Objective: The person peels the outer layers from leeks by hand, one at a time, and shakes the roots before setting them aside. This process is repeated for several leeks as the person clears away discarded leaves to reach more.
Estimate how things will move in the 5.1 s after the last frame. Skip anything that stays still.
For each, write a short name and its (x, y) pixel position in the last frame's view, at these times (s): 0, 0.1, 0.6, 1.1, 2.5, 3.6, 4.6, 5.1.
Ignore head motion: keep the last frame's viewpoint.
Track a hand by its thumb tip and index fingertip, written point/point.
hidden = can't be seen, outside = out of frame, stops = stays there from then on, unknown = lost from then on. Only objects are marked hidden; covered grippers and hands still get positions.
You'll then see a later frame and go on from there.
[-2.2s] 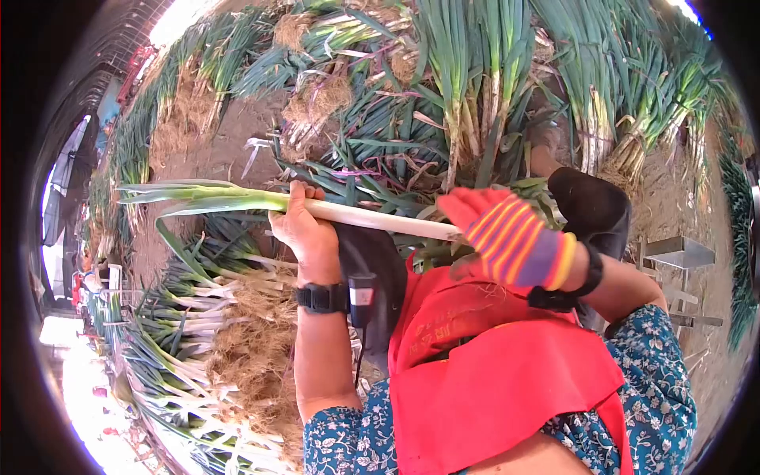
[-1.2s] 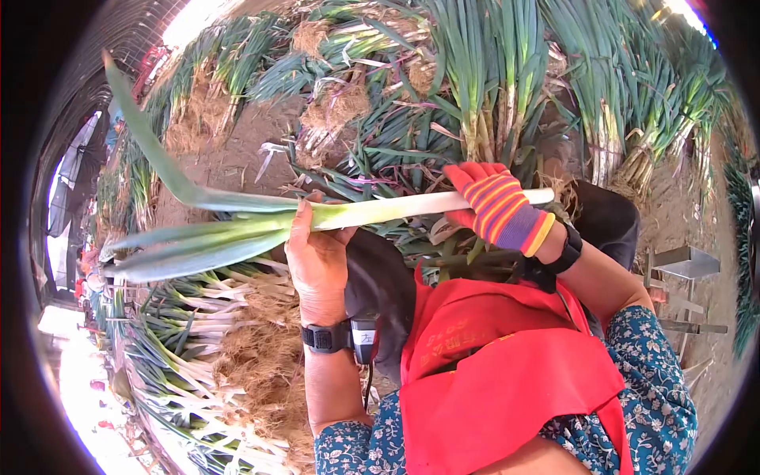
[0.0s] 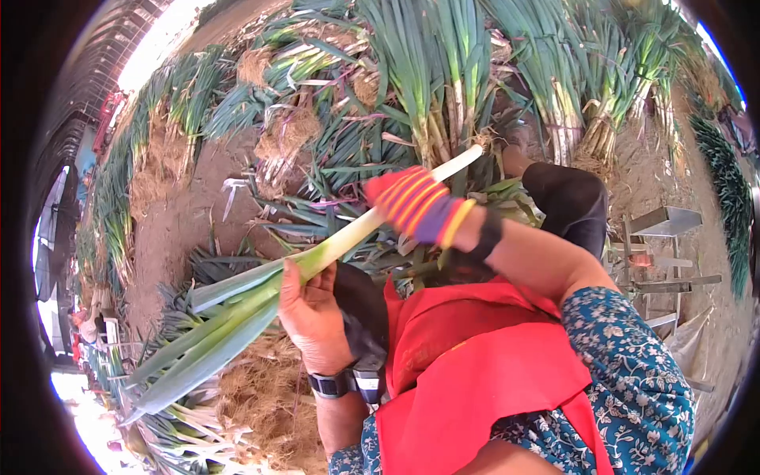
long slender leek: (327, 253) (321, 259) (319, 245) (286, 255) (297, 260) (319, 256) (260, 239) (182, 264)
left hand: (289, 261)/(301, 252) (271, 270)/(282, 259) (320, 234)/(324, 229) (274, 251)/(279, 248) (271, 266)/(279, 257) (333, 248)/(330, 240) (309, 247)/(304, 231) (197, 271)/(197, 269)
right hand: (380, 217)/(369, 194) (408, 215)/(401, 191) (384, 237)/(373, 213) (508, 172)/(504, 155) (518, 212)/(512, 194) (453, 222)/(448, 210) (435, 253)/(423, 245) (428, 163)/(441, 156)

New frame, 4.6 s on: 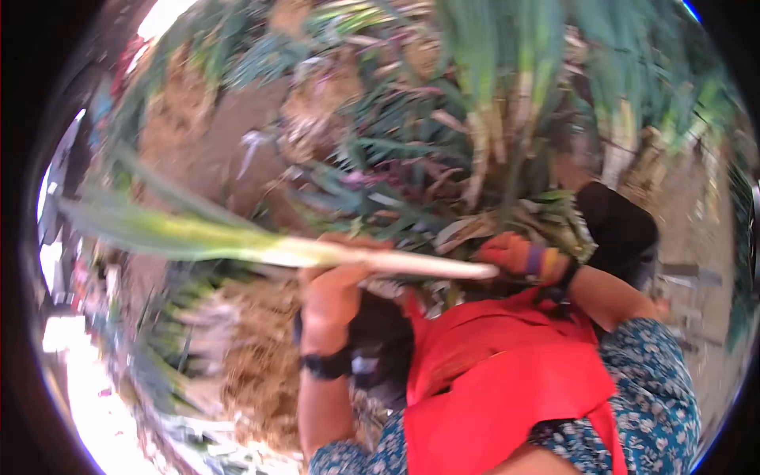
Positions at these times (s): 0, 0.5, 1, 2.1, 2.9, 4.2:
long slender leek: (297, 252) (190, 244) hidden hidden hidden hidden
leek with broad leaves: (480, 128) (480, 128) (509, 102) (404, 133) (435, 49) (365, 168)
left hand: (362, 269)/(356, 247) (208, 252)/(207, 249) (458, 132)/(461, 128) (428, 138)/(414, 122) (491, 207)/(485, 186) (385, 140)/(399, 148)
right hand: (489, 272)/(478, 261) (488, 159)/(501, 153) (505, 129)/(506, 134) (534, 251)/(527, 227) (508, 163)/(501, 133) (495, 196)/(501, 188)

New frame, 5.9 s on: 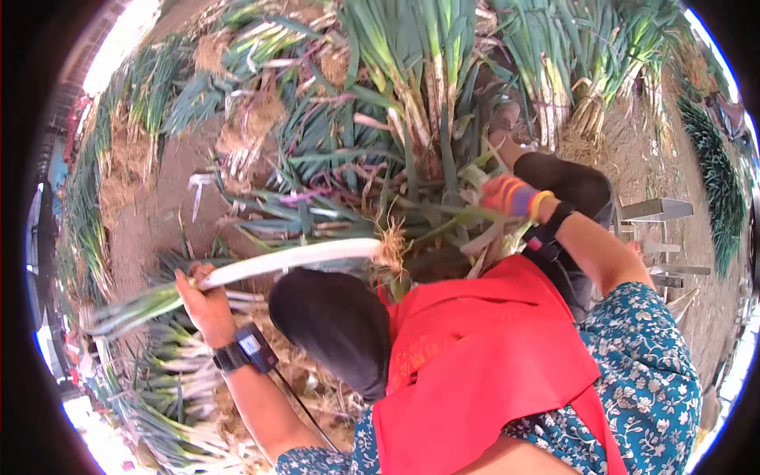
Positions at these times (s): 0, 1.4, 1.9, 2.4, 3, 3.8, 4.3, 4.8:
leek with long straight leaves: hidden (365, 99) (293, 194) (259, 236) (262, 231) (255, 190) (288, 259) (294, 292)
left hand: (179, 271)/(193, 268) (363, 103)/(361, 99) (318, 198)/(308, 172) (244, 229)/(230, 214) (250, 230)/(233, 216) (402, 258)/(390, 239) (289, 254)/(283, 225) (307, 291)/(301, 248)
right hand: (486, 208)/(486, 202) (446, 205)/(459, 188) (361, 216)/(355, 189) (481, 233)/(471, 198) (422, 257)/(420, 237) (446, 213)/(444, 188) (368, 256)/(357, 215) (390, 224)/(397, 214)

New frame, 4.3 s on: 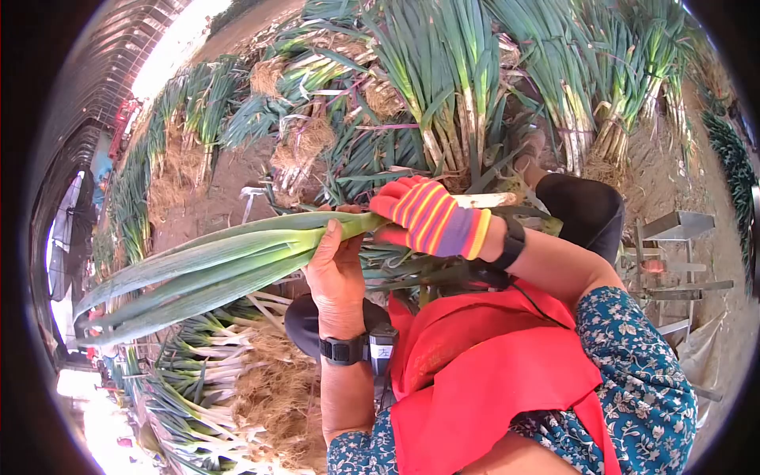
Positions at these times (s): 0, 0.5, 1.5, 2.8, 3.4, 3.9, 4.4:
leek with long straight leaves: (327, 232) (329, 254) (282, 246) (291, 260) (311, 240) (319, 249) (298, 265)
left hand: (327, 224)/(326, 208) (337, 250)/(337, 225) (229, 242)/(242, 229) (270, 240)/(279, 243) (295, 217)/(298, 220) (295, 220)/(296, 224) (272, 246)/(275, 251)
right hand: (388, 238)/(381, 204) (413, 224)/(419, 217) (445, 256)/(424, 227) (379, 264)/(359, 245) (410, 279)/(400, 279) (514, 301)/(497, 306) (532, 208)/(526, 194)

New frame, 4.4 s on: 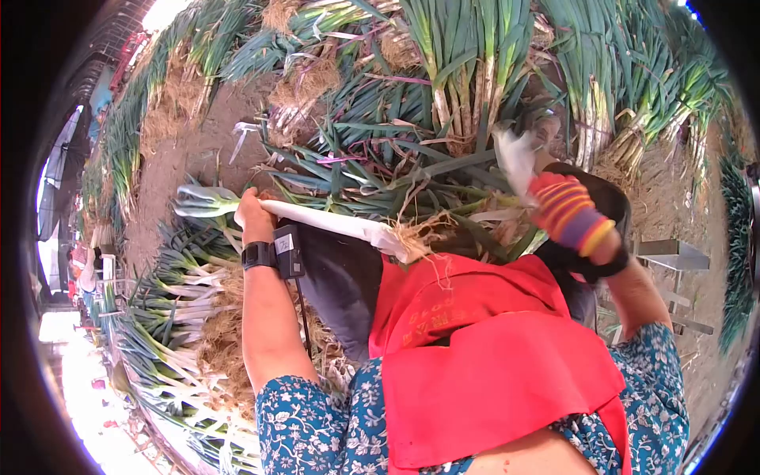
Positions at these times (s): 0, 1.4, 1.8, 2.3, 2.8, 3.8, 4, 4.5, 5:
leek with long straight leaves: (279, 209) (223, 228) hidden hidden hidden hidden hidden hidden hidden
thick leek with splayed leaves: (439, 97) (439, 97) (438, 94) (427, 76) (382, 105) (366, 120) (370, 131) (306, 132) (309, 131)
left hand: (254, 186)/(256, 192) (191, 241)/(193, 242) (362, 104)/(366, 106) (399, 71)/(405, 79) (370, 77)/(370, 79) (351, 95)/(360, 88) (348, 102)/(353, 95) (274, 111)/(272, 107) (263, 116)/(278, 104)
right hand: (539, 194)/(537, 178) (464, 146)/(468, 142) (443, 134)/(453, 128) (463, 181)/(461, 165) (456, 196)/(463, 178) (369, 121)/(367, 98) (363, 126)/(358, 103) (490, 206)/(481, 180) (386, 153)/(387, 131)

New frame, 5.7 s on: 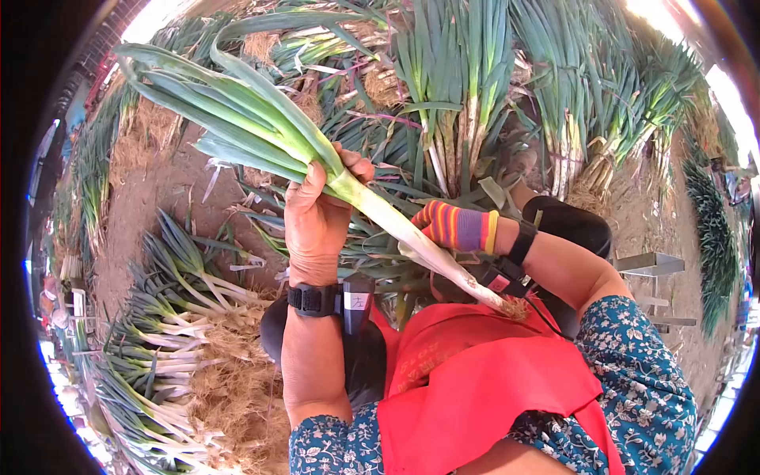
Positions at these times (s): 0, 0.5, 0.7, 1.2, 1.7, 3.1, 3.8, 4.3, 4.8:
thick leek with splayed leaves: (342, 184) (345, 179) (350, 187) (358, 185) (304, 184) (170, 329) (294, 265) (308, 293) (315, 295)
left hand: (311, 164)/(336, 147) (314, 154)/(328, 145) (319, 158)/(332, 149) (319, 157)/(349, 141) (256, 167)/(273, 149) (143, 299)/(160, 313) (294, 250)/(305, 235) (354, 276)/(332, 260) (362, 280)/(340, 266)
right hand: (419, 241)/(416, 238) (429, 229)/(423, 216) (426, 238)/(421, 228) (437, 280)/(431, 274) (486, 258)/(451, 229) (504, 231)/(506, 232) (476, 266)/(492, 214) (421, 266)/(415, 237) (451, 174)/(454, 172)

